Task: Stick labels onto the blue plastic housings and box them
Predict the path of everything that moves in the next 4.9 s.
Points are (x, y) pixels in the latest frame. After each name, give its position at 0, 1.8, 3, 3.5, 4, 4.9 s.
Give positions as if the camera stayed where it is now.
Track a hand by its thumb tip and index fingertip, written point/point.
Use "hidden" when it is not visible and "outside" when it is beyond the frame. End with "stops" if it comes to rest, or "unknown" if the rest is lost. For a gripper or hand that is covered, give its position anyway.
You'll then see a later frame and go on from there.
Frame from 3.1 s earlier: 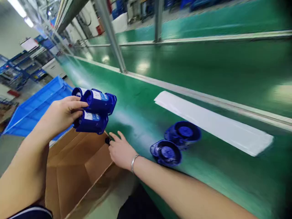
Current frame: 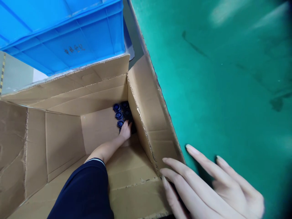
pair of blue plastic housings: hidden hidden hidden hidden (97, 117) (118, 134)

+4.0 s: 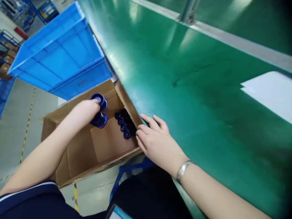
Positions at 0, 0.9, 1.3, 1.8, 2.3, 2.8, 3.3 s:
pair of blue plastic housings: (99, 111) (112, 124) (118, 130) (117, 129) (116, 128) (115, 128) hidden
left hand: (94, 112)/(95, 114) (139, 149)/(137, 148) (139, 147)/(139, 145) unknown
right hand: (139, 137)/(139, 137) (138, 135)/(137, 133) (138, 136)/(136, 130) (139, 136)/(137, 131) (139, 137)/(137, 131) stops

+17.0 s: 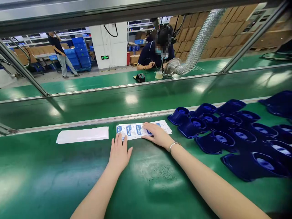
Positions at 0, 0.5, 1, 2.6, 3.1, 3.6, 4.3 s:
sheet of blue and white labels: (142, 130) (142, 131) (143, 131) (144, 154) (155, 164) (154, 168) (153, 169)
left hand: (130, 147)/(126, 137) (127, 141)/(118, 129) (130, 142)/(119, 129) (128, 175)/(131, 169) (135, 203)/(131, 195) (127, 188)/(127, 193) (125, 180)/(124, 187)
right hand: (143, 137)/(142, 128) (143, 139)/(140, 131) (143, 139)/(142, 129) (153, 156)/(149, 155) unknown

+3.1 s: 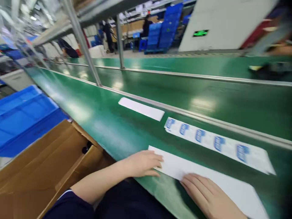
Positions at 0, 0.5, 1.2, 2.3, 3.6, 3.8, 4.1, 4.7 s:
sheet of blue and white labels: (203, 179) (197, 180) (194, 180) (193, 175) (174, 164) (172, 163) (173, 163) (175, 163)
left hand: (162, 178)/(161, 171) (161, 164)/(159, 166) (162, 157)/(158, 160) (160, 152)/(154, 154) (160, 148)/(155, 150) (160, 148)/(155, 150) (160, 148)/(154, 149) (160, 150)/(153, 150)

